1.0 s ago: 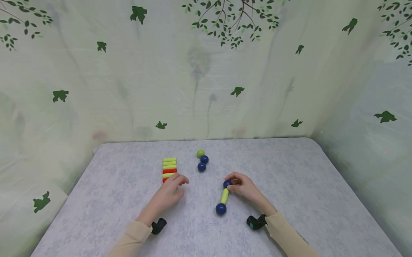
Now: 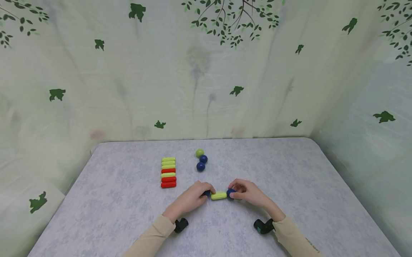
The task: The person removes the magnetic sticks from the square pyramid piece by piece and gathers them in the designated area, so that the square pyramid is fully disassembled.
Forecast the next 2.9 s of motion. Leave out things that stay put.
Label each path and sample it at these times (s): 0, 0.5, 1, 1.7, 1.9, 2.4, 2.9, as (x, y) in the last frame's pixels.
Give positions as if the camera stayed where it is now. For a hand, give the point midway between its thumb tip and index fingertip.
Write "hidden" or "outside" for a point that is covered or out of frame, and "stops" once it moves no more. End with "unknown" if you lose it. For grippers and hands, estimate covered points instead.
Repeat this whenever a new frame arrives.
blue magnetic ball: (207, 193) (193, 171) (196, 166) stops
yellow-green magnetic stick: (219, 196) (219, 196) (219, 195) (219, 194) (219, 195) (201, 191) (168, 190)
blue magnetic ball: (231, 193) (231, 193) (231, 193) (231, 193) (231, 193) (227, 188) (220, 176)
blue magnetic ball: (201, 166) (201, 166) (206, 166) (209, 169) stops
left hand: (205, 194) (192, 171) (192, 163) (214, 195) (214, 195) (196, 192) (162, 191)
right hand: (223, 191) (223, 191) (223, 191) (224, 190) (223, 190) (219, 184) (213, 174)

